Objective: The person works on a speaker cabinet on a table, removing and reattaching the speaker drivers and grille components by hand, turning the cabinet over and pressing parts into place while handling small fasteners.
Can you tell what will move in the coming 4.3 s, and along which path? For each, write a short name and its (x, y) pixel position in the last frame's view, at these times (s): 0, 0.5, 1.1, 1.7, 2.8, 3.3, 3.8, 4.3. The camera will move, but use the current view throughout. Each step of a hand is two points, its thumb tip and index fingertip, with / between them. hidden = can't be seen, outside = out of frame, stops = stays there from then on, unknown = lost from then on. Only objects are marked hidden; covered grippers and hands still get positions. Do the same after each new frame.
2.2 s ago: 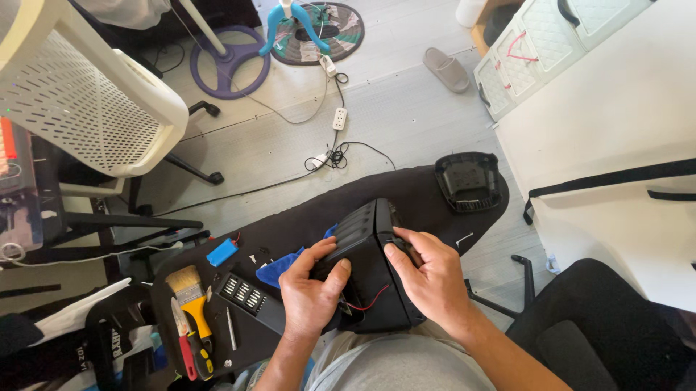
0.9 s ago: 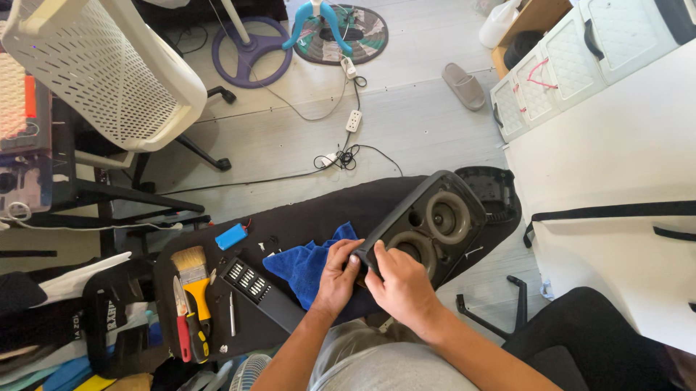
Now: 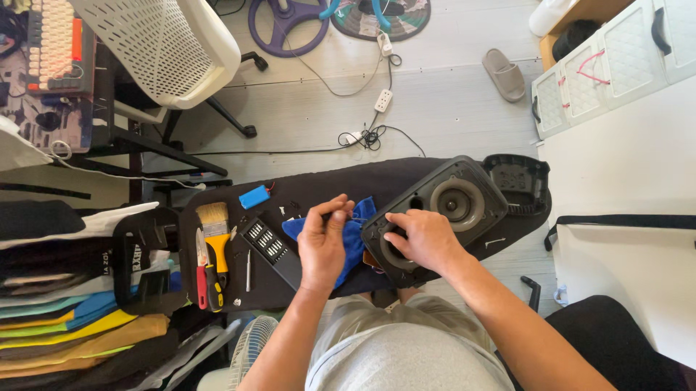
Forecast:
small black screwdriver: (350, 219) (354, 219) (369, 217) (376, 214) (382, 217) (379, 217) (384, 220) (387, 221)
left hand: (341, 212)/(342, 205) (356, 214)/(356, 206) (370, 221)/(363, 210) (370, 218)/(376, 200) (380, 223)/(384, 199) (376, 221)/(379, 196) (379, 225)/(386, 202) (383, 222)/(388, 206)

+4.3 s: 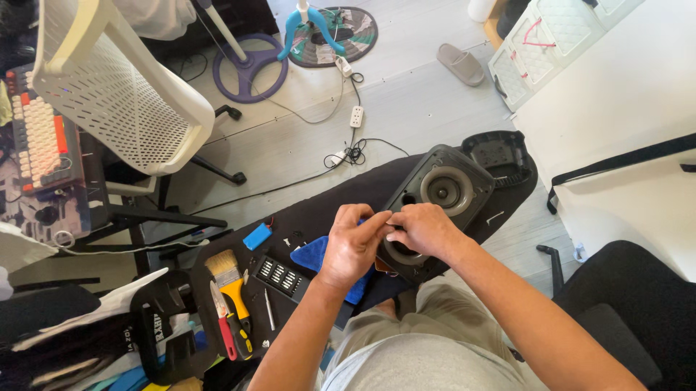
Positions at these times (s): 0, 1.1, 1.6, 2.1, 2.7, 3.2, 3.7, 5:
left hand: (385, 227)/(385, 211) (373, 224)/(372, 204) (371, 224)/(365, 201) (374, 226)/(369, 207) (372, 225)/(370, 205) (375, 230)/(373, 213) (381, 231)/(388, 209) (385, 220)/(382, 204)

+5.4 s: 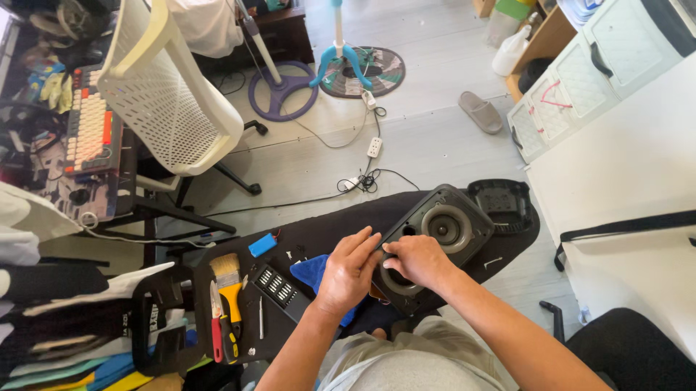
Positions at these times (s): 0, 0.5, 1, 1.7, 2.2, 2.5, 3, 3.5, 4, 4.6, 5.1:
right hand: (387, 265)/(387, 249) (383, 264)/(385, 251) (385, 261)/(382, 249) (385, 261)/(382, 251) (388, 258)/(387, 250) (392, 257)/(387, 248) (395, 257)/(390, 246) (398, 256)/(393, 246) (400, 254)/(394, 243) (396, 254)/(392, 243) (394, 253)/(389, 242)

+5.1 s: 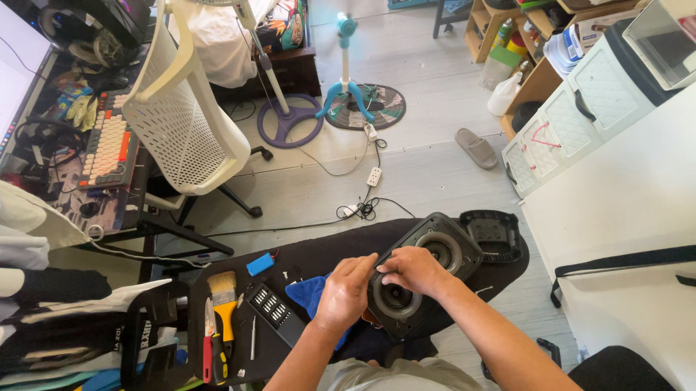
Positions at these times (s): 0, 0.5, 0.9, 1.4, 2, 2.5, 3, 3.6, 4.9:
small black screwdriver: (376, 268) (353, 264) (370, 269) (379, 266) (378, 263) (377, 263) (376, 252) (374, 248) (392, 248)
left hand: (370, 275)/(374, 256) (352, 266)/(345, 248) (358, 267)/(352, 259) (369, 265)/(363, 258) (368, 263)/(362, 257) (366, 265)/(360, 259) (364, 252)/(358, 247) (366, 247)/(358, 238) (387, 241)/(382, 232)
right hand: (386, 281)/(382, 270) (413, 249)/(398, 246) (424, 259)/(410, 247) (420, 256)/(407, 245) (420, 254)/(405, 244) (418, 256)/(409, 259) (413, 253)/(409, 256) (402, 262)/(405, 256) (409, 261)/(404, 252)

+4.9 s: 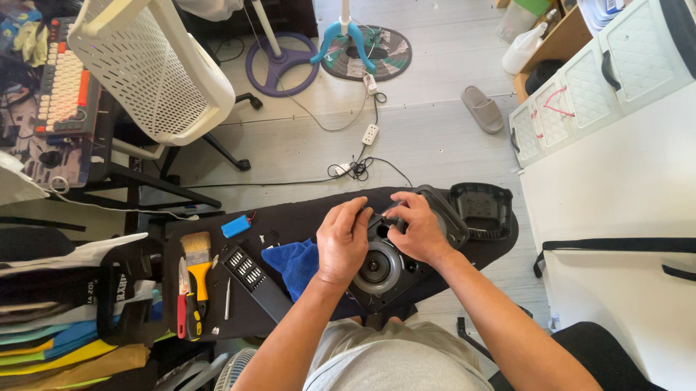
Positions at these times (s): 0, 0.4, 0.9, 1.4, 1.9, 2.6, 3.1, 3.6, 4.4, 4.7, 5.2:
small black screwdriver: (373, 217) (374, 219) (355, 225) (354, 225) (363, 220) (374, 219) (376, 219) (381, 216) hidden hidden hidden
left hand: (368, 210)/(363, 200) (370, 213)/(365, 204) (346, 222)/(339, 213) (344, 223)/(337, 213) (360, 220)/(350, 208) (370, 213)/(363, 205) (370, 214)/(364, 206) (379, 217)/(374, 209) (398, 203)/(365, 220) (395, 198)/(369, 216) (382, 221)/(379, 212)

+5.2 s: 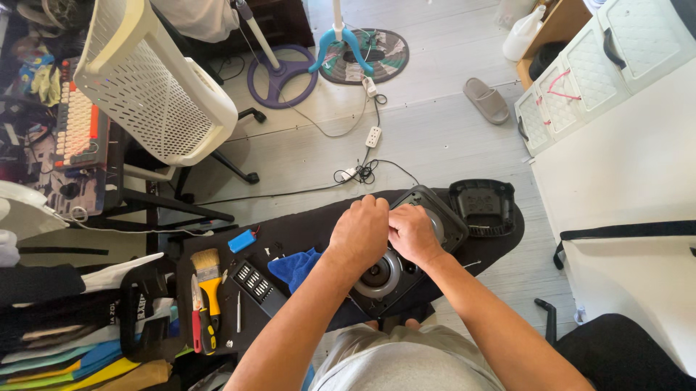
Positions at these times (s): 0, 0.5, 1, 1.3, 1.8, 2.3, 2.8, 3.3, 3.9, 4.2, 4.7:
left hand: (381, 225)/(377, 216) (388, 219)/(376, 219) (394, 224)/(375, 215) (386, 219)/(378, 214) (383, 219)/(377, 213) (385, 222)/(385, 216) (388, 224)/(391, 218) (394, 217)/(385, 216) (390, 223)/(393, 215) (389, 220)/(384, 216) (387, 221)/(377, 217)

